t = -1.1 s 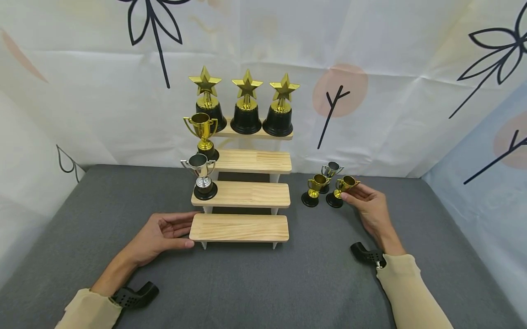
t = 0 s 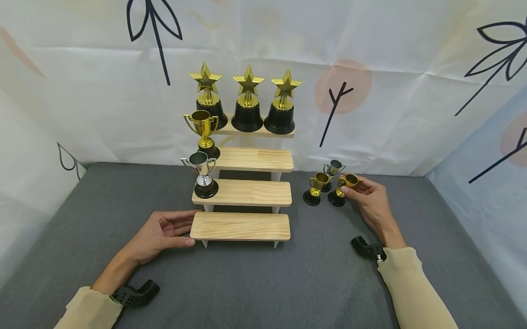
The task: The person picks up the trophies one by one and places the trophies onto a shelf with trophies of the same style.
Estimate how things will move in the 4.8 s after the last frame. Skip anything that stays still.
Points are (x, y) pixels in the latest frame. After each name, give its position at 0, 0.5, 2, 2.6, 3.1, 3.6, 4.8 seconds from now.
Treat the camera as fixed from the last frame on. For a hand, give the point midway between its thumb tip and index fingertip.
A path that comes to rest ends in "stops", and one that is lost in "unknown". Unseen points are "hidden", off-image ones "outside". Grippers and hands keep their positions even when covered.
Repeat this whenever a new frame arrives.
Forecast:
gold cup trophy with black base: (343, 189) (342, 189) (352, 183) (354, 183) (349, 183) (338, 181) (321, 157)
right hand: (342, 182) (341, 182) (353, 174) (353, 175) (347, 177) (336, 174) (318, 150)

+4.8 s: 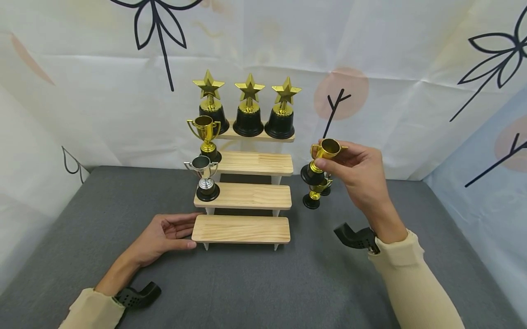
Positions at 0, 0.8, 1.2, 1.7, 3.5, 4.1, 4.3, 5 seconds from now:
gold cup trophy with black base: (320, 161) (310, 147) (298, 143) (285, 139) (253, 142) (249, 143) stops
right hand: (317, 154) (305, 139) (292, 135) (280, 131) (245, 133) (240, 135) stops

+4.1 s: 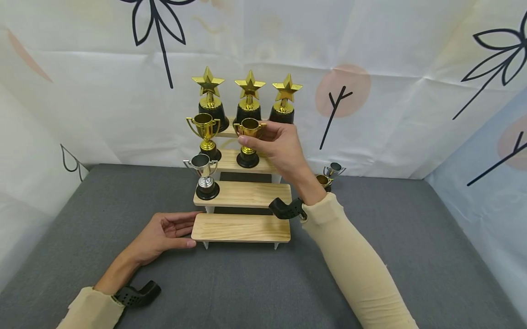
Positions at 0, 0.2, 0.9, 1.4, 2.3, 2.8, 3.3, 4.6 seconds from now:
right hand: (240, 133) (239, 133) (238, 134) (239, 133) (250, 135) (259, 139) (269, 147) (302, 173)

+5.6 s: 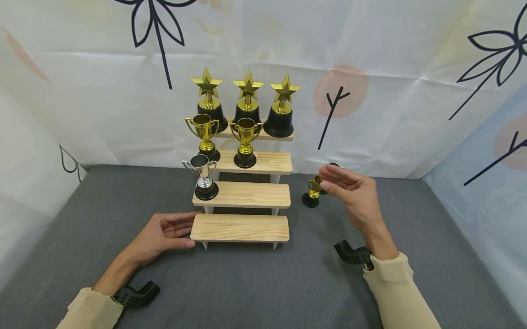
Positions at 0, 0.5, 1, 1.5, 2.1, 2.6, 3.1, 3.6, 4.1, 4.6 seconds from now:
right hand: (324, 175) (334, 174) (332, 177) (323, 181) (317, 183) (315, 185) (314, 186) (315, 184) (318, 180) (317, 178)

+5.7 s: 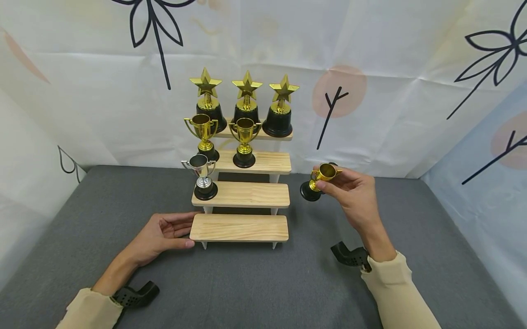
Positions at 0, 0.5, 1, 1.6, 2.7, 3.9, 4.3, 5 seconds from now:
gold cup trophy with black base: (319, 182) (319, 181) (315, 182) (310, 174) (301, 151) (285, 142) (281, 143) (279, 144)
right hand: (318, 176) (319, 177) (315, 176) (310, 168) (298, 144) (282, 133) (277, 135) (275, 137)

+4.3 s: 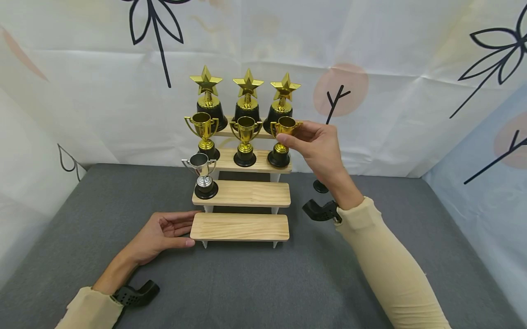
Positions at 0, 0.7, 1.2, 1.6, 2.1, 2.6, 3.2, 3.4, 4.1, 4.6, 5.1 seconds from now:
right hand: (278, 134) (276, 135) (277, 137) (279, 138) (288, 140) (294, 151) (299, 165) (300, 168) (303, 171) (317, 164) (335, 159)

